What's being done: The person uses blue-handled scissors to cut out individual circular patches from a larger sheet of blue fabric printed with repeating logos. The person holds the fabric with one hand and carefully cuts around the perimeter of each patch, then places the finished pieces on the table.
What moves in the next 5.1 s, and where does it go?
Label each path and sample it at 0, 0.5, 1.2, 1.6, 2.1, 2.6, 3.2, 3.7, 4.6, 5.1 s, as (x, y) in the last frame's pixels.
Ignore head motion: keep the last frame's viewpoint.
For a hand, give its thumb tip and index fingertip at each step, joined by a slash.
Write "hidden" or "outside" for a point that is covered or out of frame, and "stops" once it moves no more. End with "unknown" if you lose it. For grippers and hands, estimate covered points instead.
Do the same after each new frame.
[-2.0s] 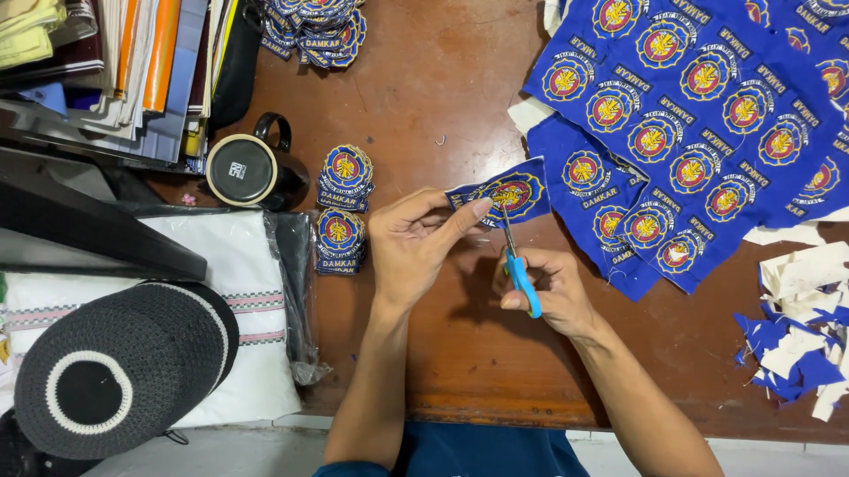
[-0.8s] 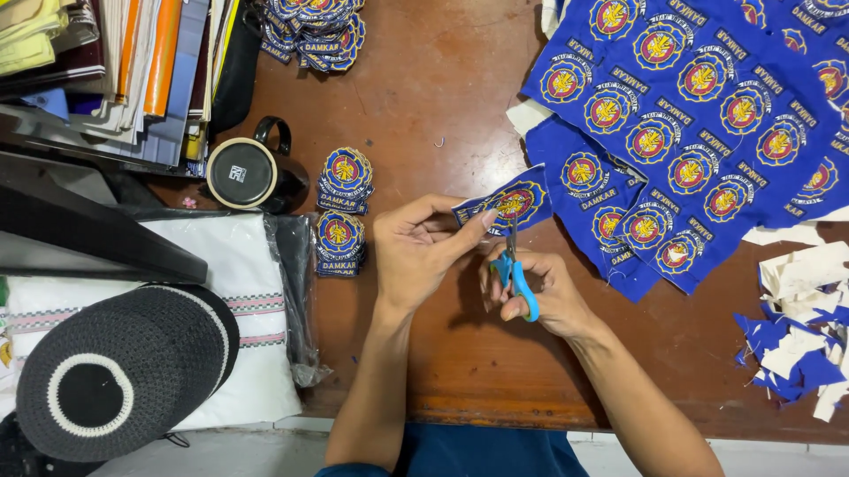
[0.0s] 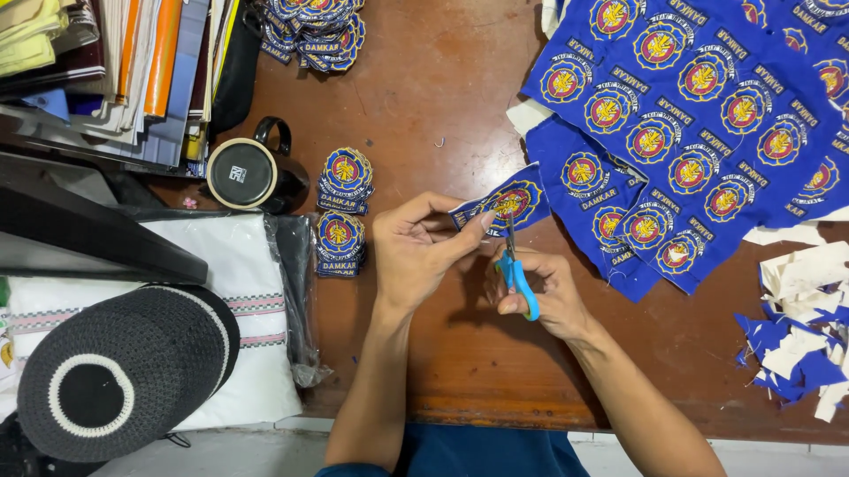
blue-handled scissors: (512, 265) (511, 264) (510, 263) (511, 264) (512, 264) (512, 267) (501, 279) (500, 278) (494, 301) (490, 305)
blue embroidered logo patch: (507, 203) (508, 202) (506, 203) (508, 206) (511, 208) (514, 214) (504, 232) (507, 226) (489, 265) (480, 270)
left hand: (490, 222)/(478, 207) (484, 217)/(474, 201) (484, 218)/(474, 204) (486, 219)/(476, 205) (486, 222)/(476, 208) (483, 213)/(481, 204) (481, 219)/(483, 220) (481, 216)/(484, 212) (475, 243)/(481, 243) (470, 252)/(476, 250)
right hand: (491, 306)/(504, 300) (485, 305)/(500, 300) (485, 303)/(504, 304) (490, 310)/(508, 303) (493, 306)/(505, 302) (493, 314)/(510, 305) (497, 330)/(512, 322) (496, 333)/(514, 318) (490, 348)/(509, 329) (489, 356)/(502, 339)

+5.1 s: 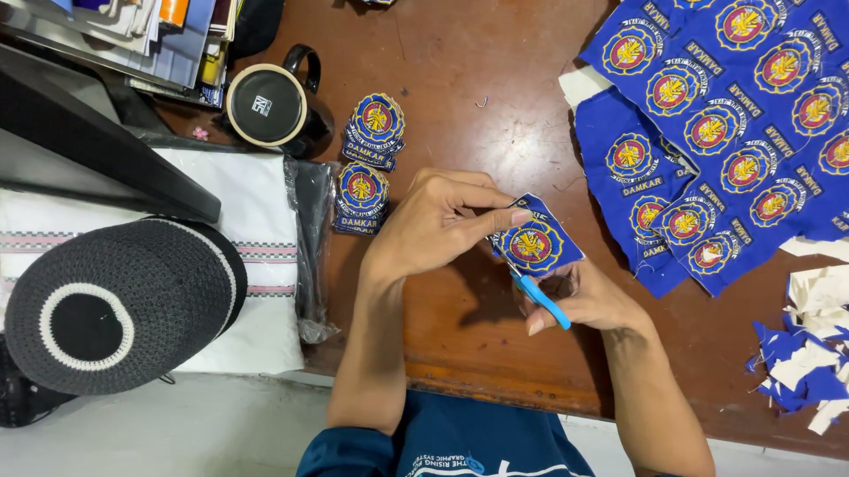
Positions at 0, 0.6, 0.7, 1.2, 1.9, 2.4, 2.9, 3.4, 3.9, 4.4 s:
blue-handled scissors: (524, 281) (526, 281) (526, 281) (525, 279) (522, 276) (525, 272) (525, 262) (534, 255) (535, 254) (560, 257)
blue embroidered logo patch: (531, 241) (530, 240) (531, 240) (532, 237) (534, 236) (543, 226) (550, 198) (557, 188) (557, 193) (532, 159)
left hand: (522, 220)/(529, 220) (519, 216)/(528, 215) (519, 217)/(528, 214) (519, 213)/(528, 210) (521, 212)/(530, 209) (525, 204)/(532, 199) (519, 188)/(517, 168) (529, 189)/(525, 170) (527, 191)/(525, 171) (500, 163)/(491, 146)
right hand: (518, 333)/(531, 317) (517, 333)/(533, 321) (519, 332)/(535, 322) (518, 335)/(533, 320) (515, 327)/(532, 315) (512, 327)/(530, 313) (512, 320)/(523, 300) (513, 307)/(528, 289) (513, 303)/(539, 296) (533, 300)/(551, 288)

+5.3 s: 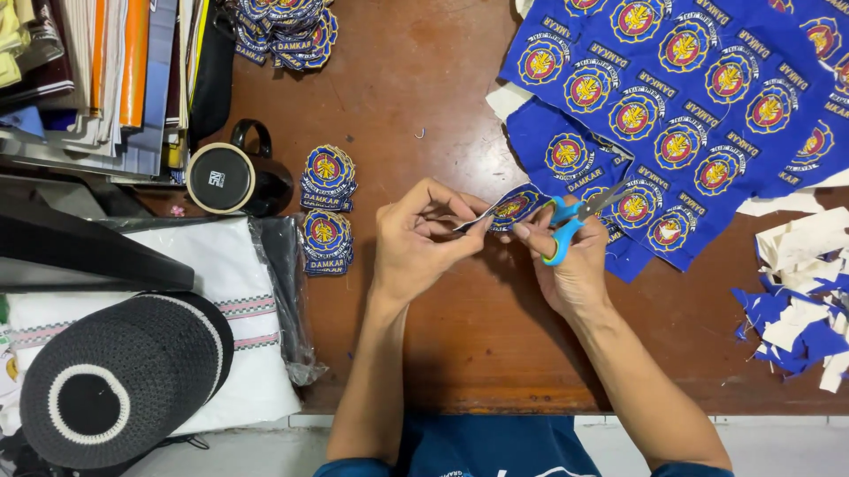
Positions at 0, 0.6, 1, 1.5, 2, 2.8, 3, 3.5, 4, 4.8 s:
blue-handled scissors: (573, 217) (568, 225) (601, 230) (804, 274) (665, 303) (542, 270) (544, 273) (544, 276) stops
blue embroidered logo patch: (508, 211) (476, 196) (476, 201) (511, 219) (534, 220) (512, 218) (517, 228) (517, 238) stops
left hand: (492, 223)/(468, 218) (463, 209)/(435, 191) (478, 218)/(472, 191) (505, 236)/(510, 216) (533, 237)/(528, 214) (526, 233)/(511, 193) (534, 241)/(517, 205) (534, 244)/(518, 215) (531, 247)/(514, 215) (530, 248)/(509, 217)
right hand: (516, 226)/(540, 230) (516, 233)/(544, 233) (554, 230)/(580, 228) (787, 300)/(808, 301) (612, 316)/(636, 313) (515, 301)/(518, 291) (519, 306)/(520, 294) (519, 315)/(521, 297) (513, 319)/(526, 304) (520, 325)/(525, 306)

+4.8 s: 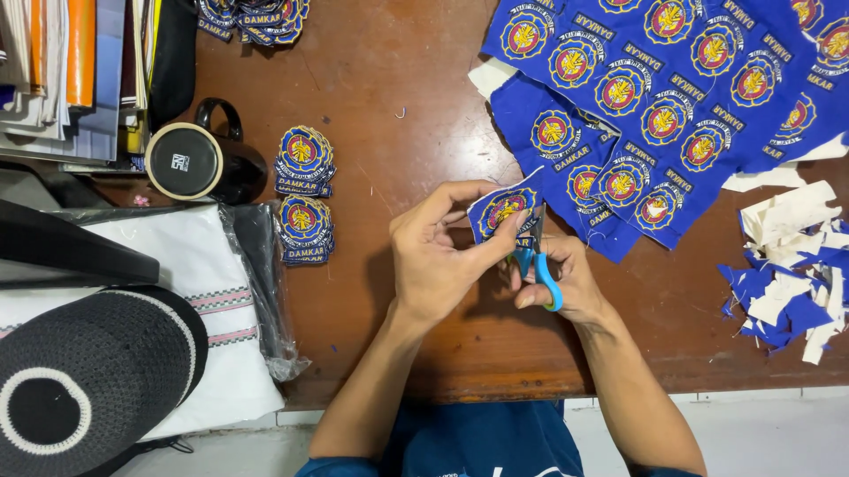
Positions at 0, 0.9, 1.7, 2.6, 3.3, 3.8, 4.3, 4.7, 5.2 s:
left hand: (519, 221)/(497, 189) (521, 217)/(496, 192) (531, 226)/(512, 195) (527, 227)/(505, 201) (526, 228)/(510, 201) (522, 231)/(509, 204) (522, 235)/(507, 203) (516, 236)/(503, 200) (509, 236)/(497, 198)
right hand: (510, 305)/(515, 286) (502, 296)/(516, 283) (526, 317)/(515, 295) (513, 309)/(523, 291) (515, 312)/(521, 289) (518, 311)/(525, 288) (517, 311)/(527, 287) (512, 310)/(526, 291) (509, 311)/(524, 294)

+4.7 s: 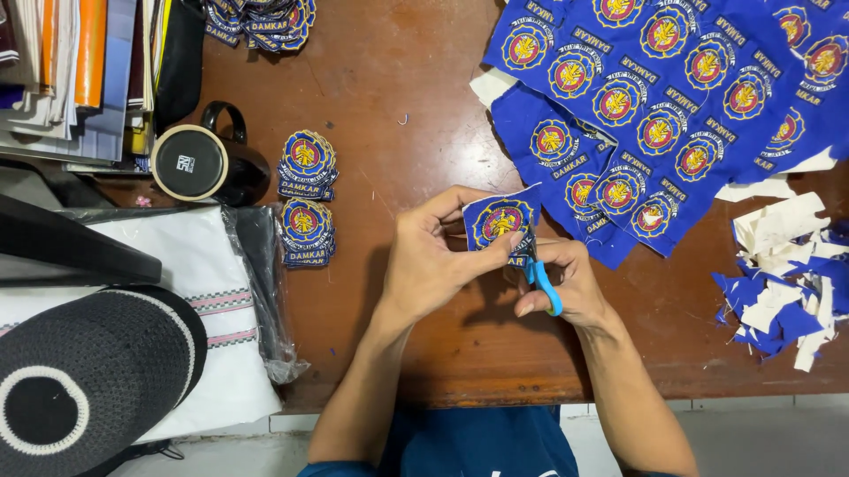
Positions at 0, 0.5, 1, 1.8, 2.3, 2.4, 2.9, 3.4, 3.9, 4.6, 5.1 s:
blue embroidered logo patch: (500, 224) (497, 224) (492, 226) (488, 230) (489, 225) (488, 225) (488, 222) (486, 218) (478, 215) stops
left hand: (518, 240)/(506, 205) (511, 241)/(499, 203) (510, 243)/(497, 202) (502, 248)/(492, 206) (502, 244)/(494, 202) (503, 243)/(494, 203) (505, 241)/(493, 201) (504, 235)/(490, 198) (497, 231)/(482, 197) stops

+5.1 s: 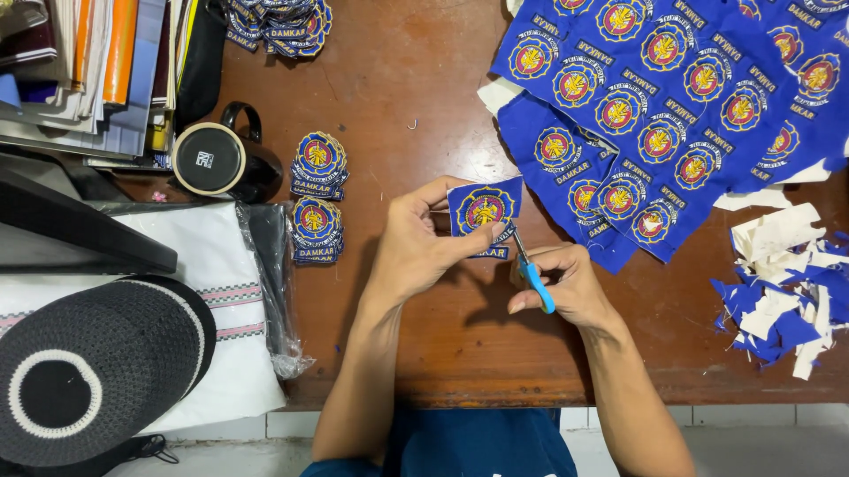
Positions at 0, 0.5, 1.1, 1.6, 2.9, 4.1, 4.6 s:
blue embroidered logo patch: (484, 213) (483, 211) (484, 213) (484, 214) (484, 215) (500, 228) (497, 229)
left hand: (502, 228)/(490, 197) (501, 229)/(489, 198) (504, 229)/(491, 198) (502, 230)/(488, 197) (502, 231)/(490, 197) (520, 239)/(504, 198) (518, 232)/(503, 203)
right hand: (504, 307)/(545, 301) (504, 313)/(535, 306) (506, 311)/(535, 305) (505, 310)/(538, 306) (501, 309)/(539, 305) (509, 308)/(520, 296) (510, 311)/(522, 297)

